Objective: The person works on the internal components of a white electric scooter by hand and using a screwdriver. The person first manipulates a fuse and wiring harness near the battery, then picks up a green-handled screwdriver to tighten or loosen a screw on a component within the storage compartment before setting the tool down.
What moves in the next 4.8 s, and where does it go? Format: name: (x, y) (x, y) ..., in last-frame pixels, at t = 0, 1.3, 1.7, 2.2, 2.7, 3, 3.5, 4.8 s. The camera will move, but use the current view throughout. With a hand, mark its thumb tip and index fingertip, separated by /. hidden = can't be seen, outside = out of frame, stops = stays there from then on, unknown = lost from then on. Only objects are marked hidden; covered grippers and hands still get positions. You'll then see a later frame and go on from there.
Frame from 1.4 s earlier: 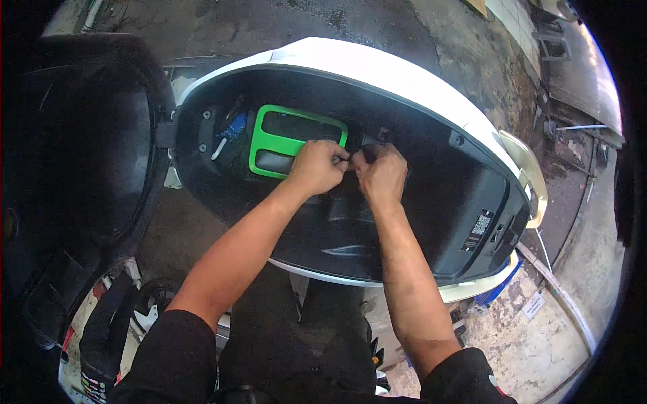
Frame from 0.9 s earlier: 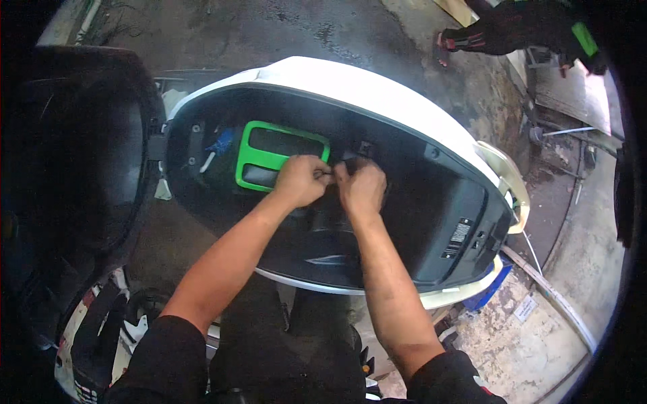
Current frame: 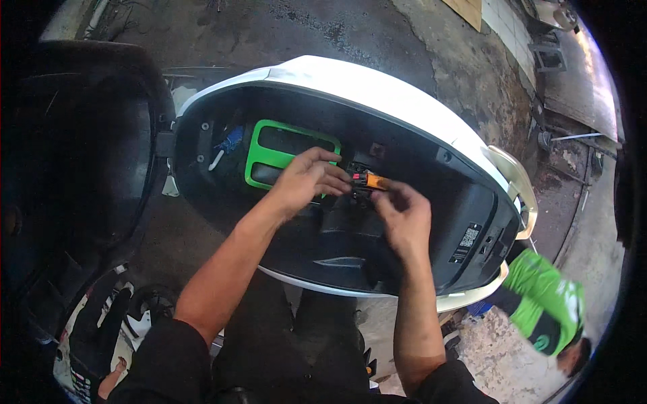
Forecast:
left hand: (328, 172)/(337, 161) (338, 189)/(345, 173) (337, 183)/(336, 173) (337, 182)/(336, 174) (343, 181)/(337, 170) stops
right hand: (377, 195)/(382, 186) (363, 202)/(367, 202) (351, 195)/(354, 197) (345, 193)/(348, 199) (347, 189)/(348, 200) (346, 192)/(350, 197) (349, 194)/(353, 196) (348, 192)/(354, 193)

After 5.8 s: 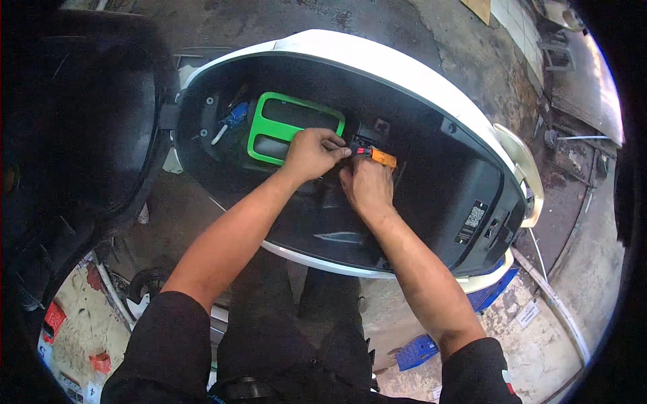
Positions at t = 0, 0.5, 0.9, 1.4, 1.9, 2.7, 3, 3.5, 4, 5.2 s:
green-handled screwdriver: hidden hidden hidden (217, 334) (217, 334) (208, 307) (239, 283) (509, 317) (471, 244) (436, 276)
orange and black electrical connector: (376, 156) (377, 156) (361, 150) hidden hidden hidden (373, 152) (373, 152) (375, 157) (374, 180)
left hand: (348, 153)/(339, 146) (348, 153)/(340, 146) (340, 153)/(332, 136) (247, 288)/(244, 286) (241, 323)/(238, 328) (238, 308)/(241, 307) (268, 287)/(273, 285) (321, 188)/(316, 173) (345, 160)/(349, 146) (333, 146)/(339, 129)
right hand: (346, 171)/(354, 167) (349, 168)/(361, 165) (348, 155)/(363, 153) (362, 125)/(372, 117) (379, 150)/(395, 125) (407, 135)/(390, 115) (335, 245)/(336, 224) (486, 240)/(501, 219) (441, 188)/(464, 178) (395, 213)/(401, 202)

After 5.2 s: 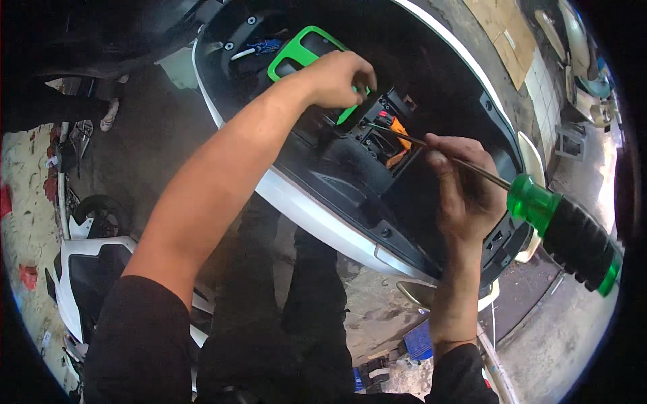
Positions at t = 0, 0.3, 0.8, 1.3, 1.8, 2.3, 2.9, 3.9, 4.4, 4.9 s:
green-handled screwdriver: (505, 186) (513, 173) (512, 163) (515, 180) (513, 173) (510, 152) (495, 157) (502, 217) (481, 242) (522, 216)
left hand: (357, 100)/(368, 88) (390, 147)/(393, 131) (387, 137)/(390, 126) (379, 97)/(382, 81) (382, 100)/(381, 94) (366, 112)/(370, 102) (369, 114)/(373, 103) (385, 130)/(371, 99) stops
right hand: (422, 158)/(435, 143) (433, 144)/(443, 128) (444, 164)/(478, 120) unknown

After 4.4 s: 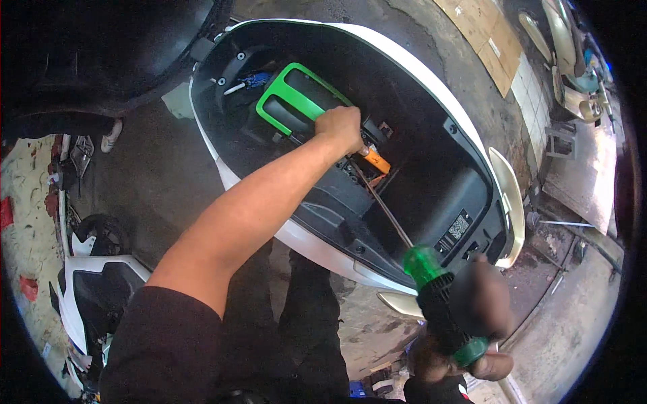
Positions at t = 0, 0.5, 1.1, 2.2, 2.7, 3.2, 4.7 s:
green-handled screwdriver: (417, 257) (430, 236) (435, 218) (415, 214) (400, 204) (377, 196) (393, 194)
left hand: (364, 153)/(349, 125) (362, 154)/(347, 124) (348, 144)/(349, 125) stops
right hand: (430, 371)/(475, 358) (469, 340)/(529, 309) (494, 306)/(556, 293) (435, 296)/(537, 287) (420, 303)/(533, 195) (414, 335)/(446, 265) (521, 252)/(473, 257)

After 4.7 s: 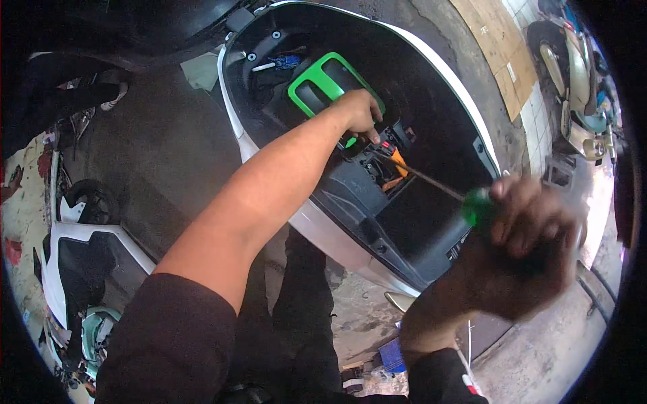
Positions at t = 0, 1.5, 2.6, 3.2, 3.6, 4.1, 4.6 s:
green-handled screwdriver: (473, 206) (515, 181) (510, 186) (516, 160) (508, 154) (498, 142) (497, 139)
left hand: (373, 142)/(374, 121) (384, 130)/(379, 128) (412, 129)/(415, 118) (426, 145)/(432, 133) (425, 145)/(426, 132) stops
right hand: (561, 260)/(527, 263) (605, 207)/(578, 201) (530, 151)/(539, 174) (466, 149)/(475, 121) (453, 142)/(462, 128) (444, 140)/(456, 133) (445, 141)/(452, 134)

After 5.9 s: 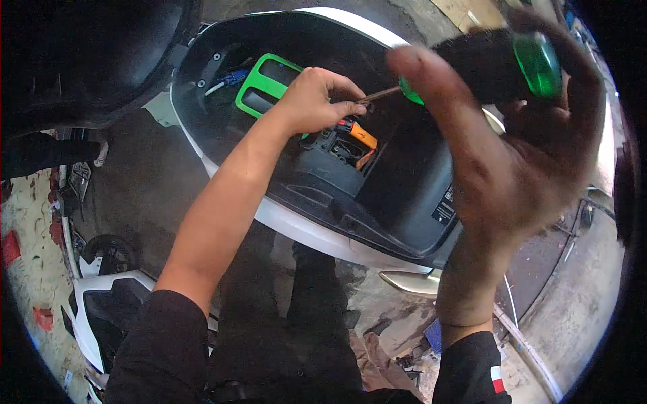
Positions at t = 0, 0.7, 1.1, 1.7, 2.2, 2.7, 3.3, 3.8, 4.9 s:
green-handled screwdriver: (435, 77) (458, 62) (446, 40) (467, 82) (517, 31) outside outside outside (429, 173)
left hand: (357, 109)/(361, 99) (457, 114)/outside (521, 116)/(488, 101) (501, 3)/(478, 39) (541, 66)/(517, 64) (516, 18)/(501, 47) outside/(457, 36) outside/(457, 9) (362, 110)/(309, 84)
right hand: (422, 83)/(485, 33) (396, 63)/(434, 28) (444, 199)/(457, 183) (386, 223)/(406, 223) (399, 225)/(419, 219) (399, 227)/(416, 219) (399, 228)/(414, 220) (399, 228)/(414, 222) (426, 249)/(422, 241)

